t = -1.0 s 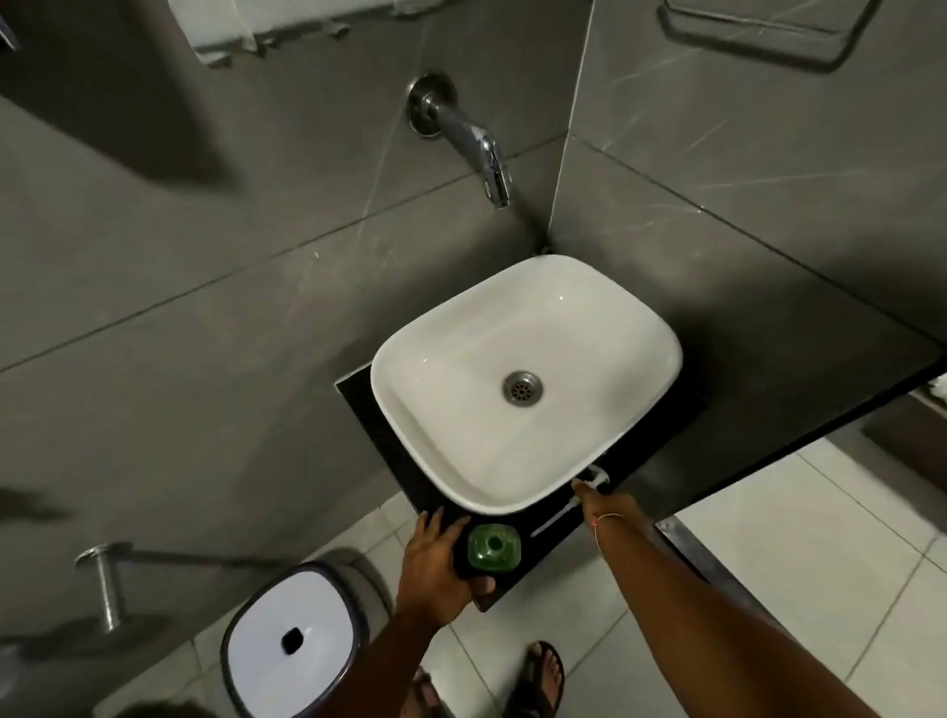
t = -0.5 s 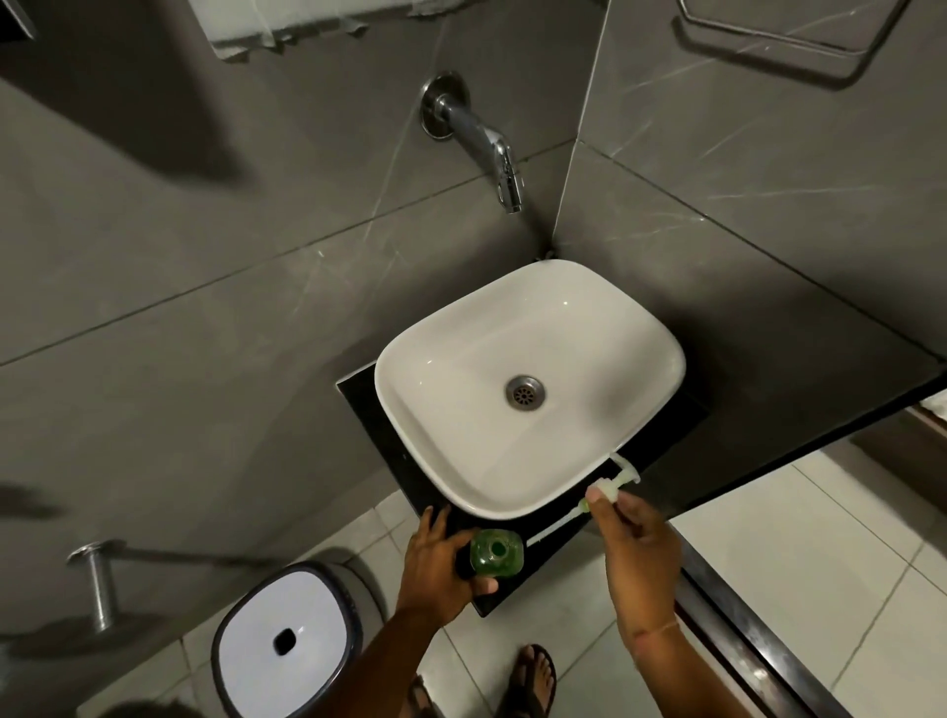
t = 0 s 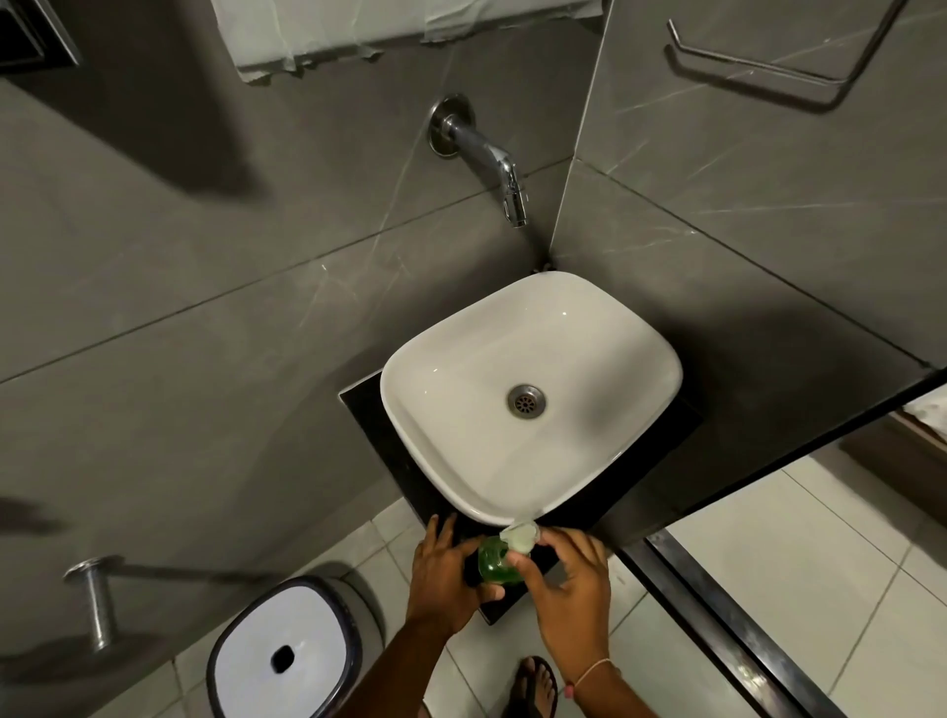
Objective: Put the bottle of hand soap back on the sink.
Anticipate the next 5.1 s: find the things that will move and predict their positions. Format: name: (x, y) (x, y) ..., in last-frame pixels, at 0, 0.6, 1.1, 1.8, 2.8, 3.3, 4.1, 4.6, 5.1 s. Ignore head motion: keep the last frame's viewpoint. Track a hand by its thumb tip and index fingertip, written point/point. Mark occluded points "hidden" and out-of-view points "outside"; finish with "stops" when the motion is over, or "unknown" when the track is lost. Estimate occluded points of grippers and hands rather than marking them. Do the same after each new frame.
white soap pump with tube: (518, 539) (503, 551) stops
right hand: (509, 558)/(526, 537) (483, 569)/(506, 536) (476, 562)/(516, 552) (477, 563)/(514, 556) (486, 562)/(501, 532) (487, 566)/(508, 540) stops

